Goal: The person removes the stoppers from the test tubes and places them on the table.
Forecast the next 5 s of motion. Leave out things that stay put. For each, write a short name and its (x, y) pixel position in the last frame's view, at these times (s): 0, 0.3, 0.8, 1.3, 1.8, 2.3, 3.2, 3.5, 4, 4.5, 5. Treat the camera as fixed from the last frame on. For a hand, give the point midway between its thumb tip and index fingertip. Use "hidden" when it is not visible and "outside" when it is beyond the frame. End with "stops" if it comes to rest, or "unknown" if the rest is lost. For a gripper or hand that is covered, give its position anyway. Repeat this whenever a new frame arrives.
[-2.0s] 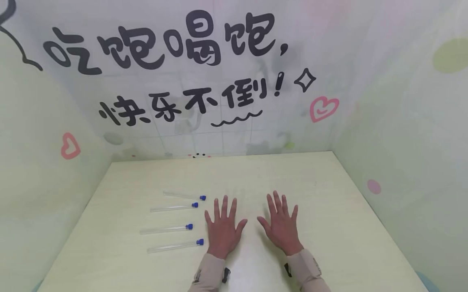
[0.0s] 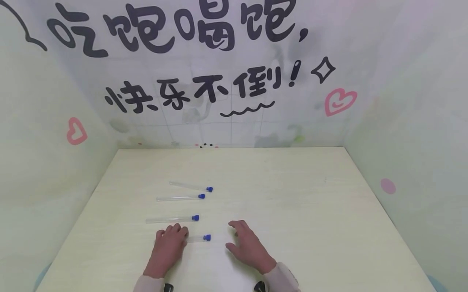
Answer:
clear test tube: (178, 239) (187, 244) (199, 246) (209, 243) (212, 244) (216, 241) (218, 239) (214, 239) (194, 244) (187, 251) (188, 250)
blue stopper: (207, 238) (215, 240) (229, 243) (239, 239) (243, 243) (247, 237) (249, 236) (254, 235) (272, 235) (279, 242) (278, 243)
left hand: (182, 240) (188, 245) (200, 247) (210, 244) (215, 246) (219, 241) (219, 239) (214, 239) (195, 243) (188, 251) (189, 252)
right hand: (222, 232) (219, 237) (221, 243) (231, 241) (235, 246) (238, 240) (240, 238) (244, 237) (264, 236) (270, 243) (269, 244)

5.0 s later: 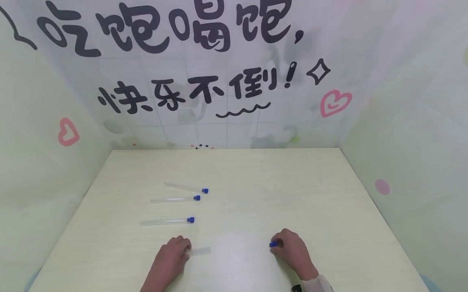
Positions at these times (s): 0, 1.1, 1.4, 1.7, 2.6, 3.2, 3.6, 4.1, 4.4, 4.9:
clear test tube: (165, 222) (165, 222) (165, 222) (165, 222) (165, 222) (165, 222) (163, 224) (173, 222) (183, 223) (199, 224)
blue stopper: (191, 220) (191, 220) (191, 220) (191, 220) (191, 220) (191, 220) (190, 223) (199, 220) (211, 221) (226, 222)
left hand: (184, 255) (187, 253) (189, 255) (191, 250) (184, 222) (165, 219) (163, 223) (170, 223) (182, 223) (197, 225)
right hand: (265, 246) (265, 246) (264, 247) (262, 244) (247, 218) (233, 216) (226, 219) (220, 220) (220, 220) (218, 223)

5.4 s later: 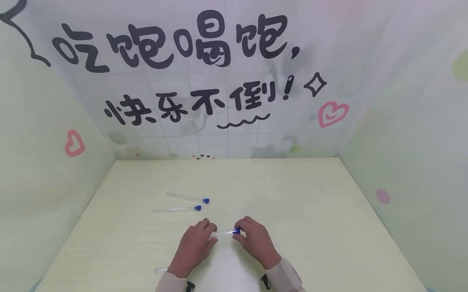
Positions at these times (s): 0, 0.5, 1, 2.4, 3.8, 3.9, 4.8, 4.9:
clear test tube: (210, 237) (209, 237) (211, 240) (215, 239) (187, 235) (185, 238) (180, 241) (180, 241)
blue stopper: (237, 231) (238, 234) (239, 234) (245, 235) (268, 228) (268, 232) stops
left hand: (210, 236) (211, 237) (212, 240) (218, 238) (189, 235) (186, 237) stops
right hand: (228, 233) (230, 235) (232, 235) (236, 235) (259, 229) (259, 233) stops

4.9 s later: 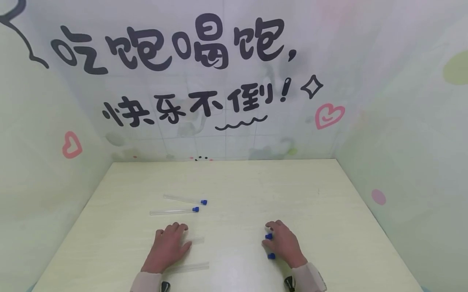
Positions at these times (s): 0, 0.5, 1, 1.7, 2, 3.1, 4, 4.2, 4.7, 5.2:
clear test tube: (172, 212) (172, 212) (172, 212) (171, 211) (172, 212) (202, 217) (212, 229) (212, 229) (210, 233) (214, 234)
blue stopper: (195, 209) (195, 209) (195, 209) (195, 209) (196, 210) (227, 215) (239, 229) (239, 231) stops
left hand: (183, 236) (183, 230) (180, 217) (170, 208) (168, 212) (197, 217) (209, 230) (210, 230) (207, 234) (212, 235)
right hand: (259, 233) (251, 228) (239, 220) (222, 213) (217, 215) (219, 219) (231, 231) (230, 233) (229, 233) (233, 235)

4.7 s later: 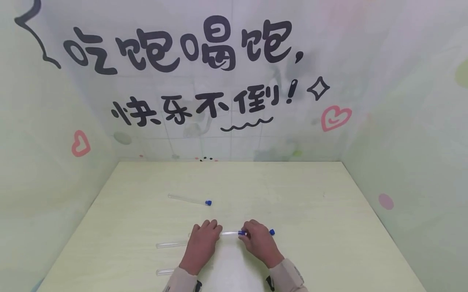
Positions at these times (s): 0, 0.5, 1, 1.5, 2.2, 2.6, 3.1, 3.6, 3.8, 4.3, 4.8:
clear test tube: (215, 234) (219, 235) (221, 234) (218, 231) (219, 225) (202, 220) (190, 220) (187, 222) (187, 222) (186, 228) (186, 228)
blue stopper: (242, 234) (246, 235) (248, 234) (245, 230) (249, 224) (265, 215) (275, 215) (277, 217) stops
left hand: (212, 235) (217, 236) (218, 234) (215, 232) (214, 226) (200, 221) (185, 221) (179, 223) (180, 222) (183, 221) (189, 211)
right hand: (234, 235) (238, 237) (240, 236) (238, 233) (241, 225) (256, 216) (267, 216) (269, 219) (270, 219) (269, 217) (260, 207)

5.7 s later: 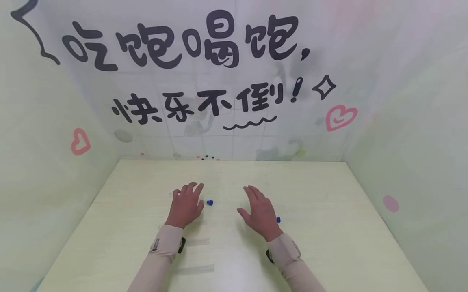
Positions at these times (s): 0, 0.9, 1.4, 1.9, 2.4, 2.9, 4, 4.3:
clear test tube: (189, 199) (189, 200) (190, 203) (200, 206) (208, 214) (217, 220) (226, 231) (224, 229)
blue stopper: (210, 203) (210, 204) (212, 204) (223, 206) (232, 214) (242, 221) (254, 227) (253, 225)
left hand: (196, 193) (184, 198) (183, 201) (193, 204) (198, 214) (207, 221) (217, 231) (216, 230)
right hand: (235, 198) (222, 203) (221, 207) (223, 210) (224, 216) (232, 224) (247, 229) (245, 226)

